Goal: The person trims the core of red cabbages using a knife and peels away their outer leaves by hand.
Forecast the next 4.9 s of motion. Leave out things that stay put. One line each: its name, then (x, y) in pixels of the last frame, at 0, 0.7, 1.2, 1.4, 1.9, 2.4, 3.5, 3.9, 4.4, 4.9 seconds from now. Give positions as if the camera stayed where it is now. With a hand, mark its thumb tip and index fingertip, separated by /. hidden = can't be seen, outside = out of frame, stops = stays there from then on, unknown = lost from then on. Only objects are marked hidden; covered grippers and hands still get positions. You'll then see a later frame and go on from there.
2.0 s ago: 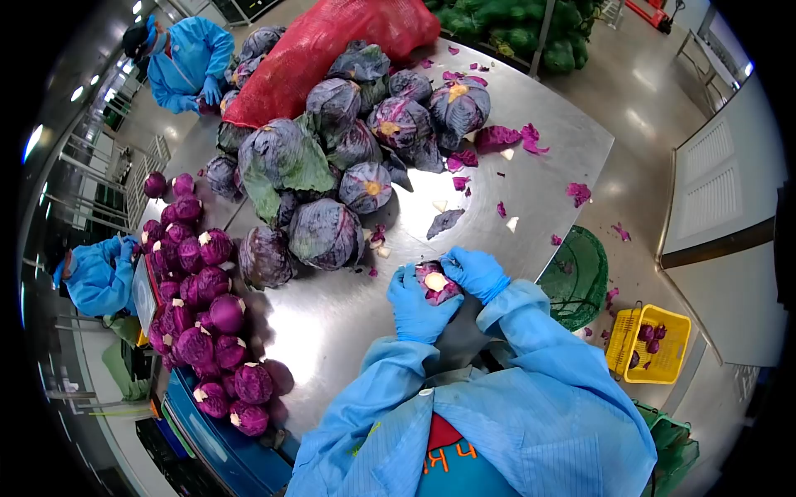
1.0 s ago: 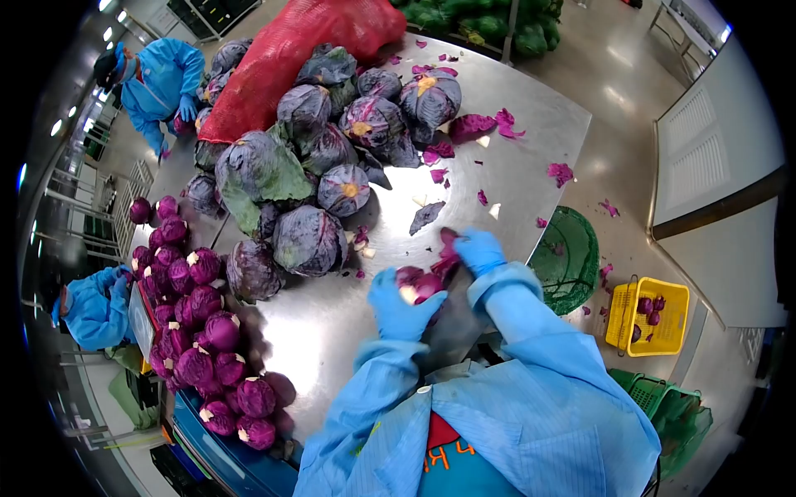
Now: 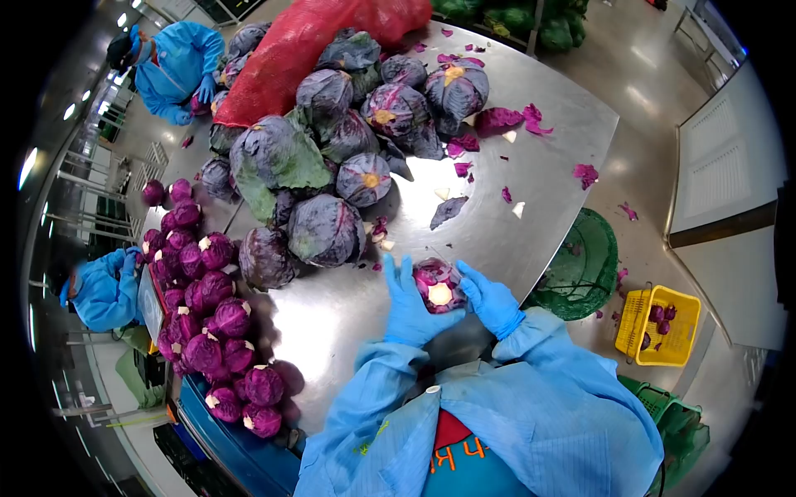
red cabbage head: (437, 287) (468, 287) (477, 286) (458, 302) (427, 302) (442, 302) (452, 276) (454, 269) (455, 276) (424, 293)
small knife: hidden hidden (489, 241) (496, 245) (477, 259) (457, 275) (458, 273) (454, 258) (460, 233) hidden
purple outer cabbage leaf: hidden hidden (486, 263) (472, 278) (541, 273) hidden hidden hidden hidden hidden
left hand: (461, 309)/(409, 259) (488, 305)/(440, 259) (495, 310)/(458, 262) (475, 325)/(435, 270) (442, 335)/(402, 278) (447, 331)/(432, 265) (473, 299)/(427, 252) (476, 288)/(425, 247) (473, 300)/(433, 247) (433, 326)/(397, 269)
right hand: (461, 283)/(461, 264) (472, 280)/(473, 252) (494, 252)/(496, 255) (485, 265)/(490, 253) (553, 255)/(551, 253) (453, 291)/(444, 275) (468, 282)/(482, 286) (464, 263)/(483, 274) (463, 256)/(466, 241) (557, 240)/(562, 216)

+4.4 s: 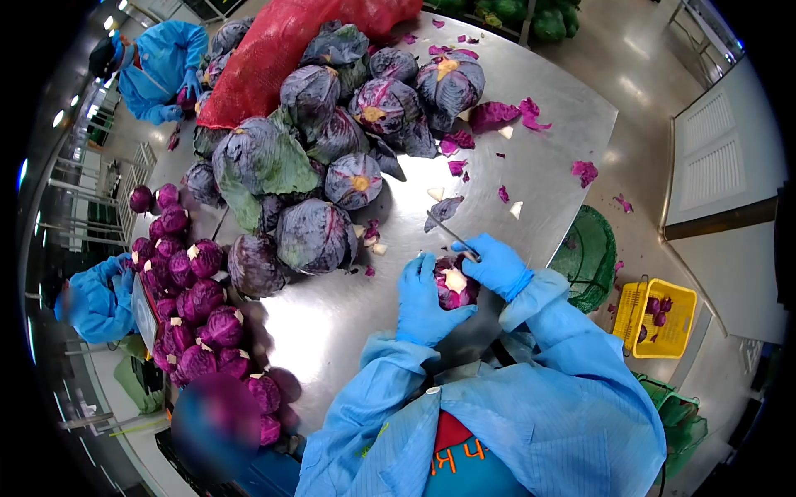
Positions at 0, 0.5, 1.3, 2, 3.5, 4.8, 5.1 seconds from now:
red cabbage head: (451, 283) (420, 302) (406, 314) (435, 309) (432, 306) (437, 289) (434, 292)
small knife: (456, 237) hidden hidden (448, 278) hidden hidden hidden
large purple cabbage leaf: hidden (454, 286) (469, 289) (530, 252) hidden hidden hidden
left hand: (472, 308)/(428, 254) (431, 336)/(391, 277) (412, 329)/(380, 288) (457, 326)/(406, 287) (448, 324)/(402, 264) (458, 302)/(408, 269) (460, 306)/(415, 267)
right hand: (460, 262)/(463, 246) (557, 243)/(563, 217) (488, 263)/(492, 260) (443, 300)/(439, 285) (477, 275)/(486, 243) (455, 268)/(463, 284) (446, 281)/(449, 255)

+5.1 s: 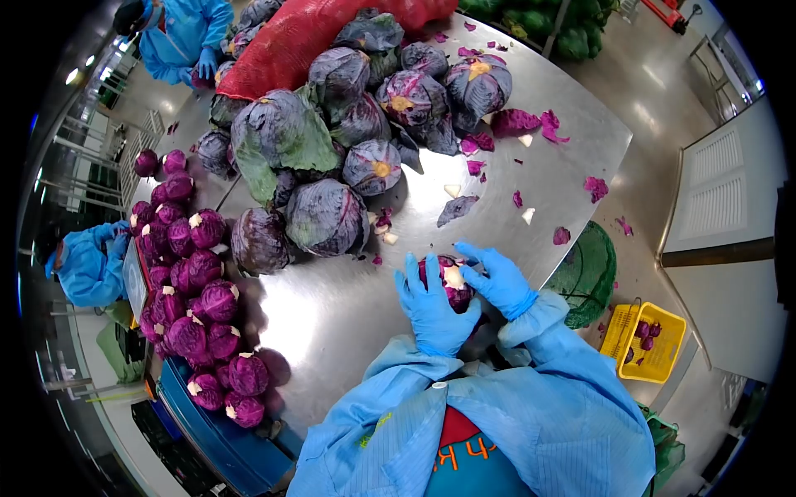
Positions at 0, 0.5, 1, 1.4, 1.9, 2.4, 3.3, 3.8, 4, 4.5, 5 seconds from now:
red cabbage head: (445, 285) (445, 285) (441, 294) (422, 288) (425, 285) (442, 272) (449, 262) (459, 262) (453, 267) (441, 279) (456, 277)
small knife: hidden hidden hidden hidden hidden (451, 271) (468, 256) (470, 221) (487, 221) (473, 229) (458, 239)
curled purple cabbage leaf: hidden hidden hidden hidden hidden hidden hidden hidden (483, 249) (552, 247) (552, 247)
left hand: (469, 301)/(431, 257) (463, 301)/(425, 259) (447, 323)/(424, 263) (440, 297)/(382, 282) (445, 300)/(386, 274) (465, 295)/(413, 252) (475, 282)/(424, 237) (483, 274)/(446, 233) (475, 279)/(441, 239) (456, 300)/(417, 250) (476, 298)/(450, 243)
right hand: (460, 275)/(463, 250) (480, 251)/(483, 252) (493, 268)/(495, 247) (443, 276)/(453, 267) (451, 263)/(458, 262) (461, 285)/(475, 290) (467, 261)/(474, 265) (475, 254)/(475, 242) (484, 246)/(487, 239) (500, 263)/(503, 235) (469, 258)/(472, 249)

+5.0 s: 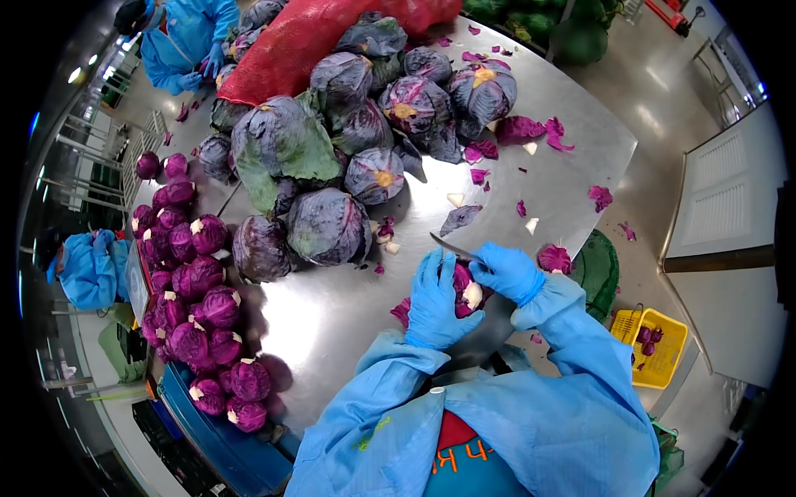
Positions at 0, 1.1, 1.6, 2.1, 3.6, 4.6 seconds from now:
red cabbage head: (458, 290) (433, 298) (447, 315) (412, 316) (411, 321) (464, 289)
small knife: (460, 251) (449, 265) hidden hidden (466, 262) (502, 260)
left hand: (478, 310)/(453, 256) (445, 302)/(412, 270) (462, 340)/(432, 282) (428, 337)/(388, 294) (413, 346)/(388, 299) (480, 312)/(435, 271)
right hand: (471, 270)/(475, 261) (454, 281)/(453, 272) (457, 286)/(460, 260) (536, 266)/(558, 233) (462, 281)/(467, 281) (492, 283)/(495, 258)

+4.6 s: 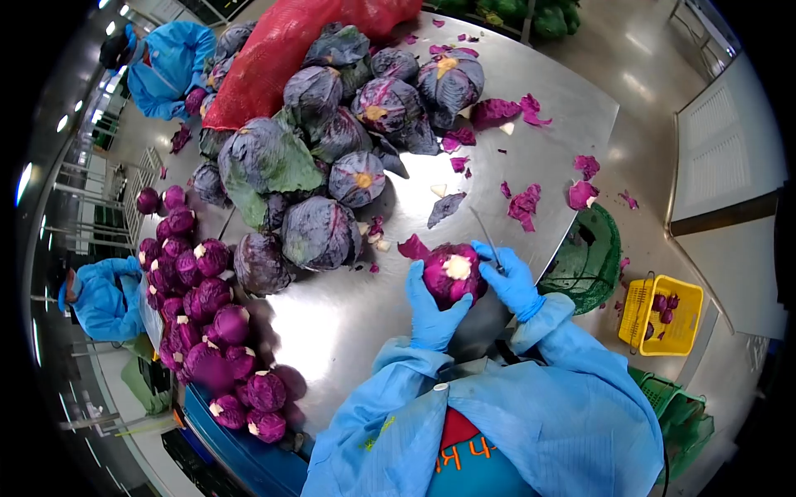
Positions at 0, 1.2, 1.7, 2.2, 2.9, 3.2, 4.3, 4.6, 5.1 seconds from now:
red cabbage head: (454, 276) (449, 273) (449, 270) (449, 270) (453, 275) (447, 285) (443, 291) (450, 291) (434, 310)
small knife: (489, 242) (467, 286) (459, 268) (463, 249) hidden hidden hidden (469, 241) hidden
cupped purple cabbage leaf: hidden hidden hidden hidden (483, 261) (581, 247) hidden hidden hidden
left hand: (473, 298)/(422, 262) (473, 297)/(417, 251) (476, 289)/(421, 249) (476, 290)/(423, 247) (476, 298)/(434, 247) (464, 315)/(424, 260) (456, 324)/(426, 274) (460, 292)/(429, 257) (443, 330)/(420, 279)
right hand: (482, 267)/(481, 242) (478, 299)/(496, 299) (464, 273)/(485, 279) (462, 273)/(470, 258) (485, 245)/(492, 239) (580, 241)/(596, 217) (508, 249)/(515, 226) (467, 269)/(460, 257) (525, 252)/(530, 247)

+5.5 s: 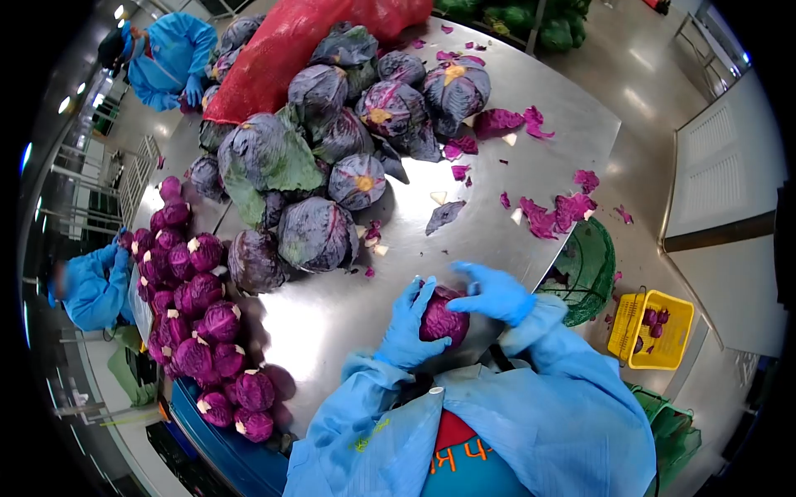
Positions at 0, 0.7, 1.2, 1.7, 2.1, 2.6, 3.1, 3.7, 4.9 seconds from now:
red cabbage head: (442, 317) (429, 298) (440, 288) (441, 284) (442, 286) (447, 287) (446, 292) (443, 309) (448, 293)
small knife: hidden hidden (452, 294) (454, 286) (455, 279) (436, 241) (442, 242) hidden (468, 263)
left hand: (449, 342)/(429, 282) (431, 292)/(393, 264) (461, 312)/(413, 262) (470, 303)/(412, 261) (467, 304)/(410, 261) (467, 299)/(440, 253) (468, 299)/(443, 260) (471, 315)/(439, 272) (474, 307)/(434, 275)
right hand: (458, 296)/(461, 270) (526, 275)/(527, 254) (462, 310)/(473, 314) (459, 284)/(471, 295) (458, 296)/(479, 294) (443, 275)/(454, 262) (447, 275)/(455, 265) (503, 250)/(505, 247) (451, 291)/(465, 272)

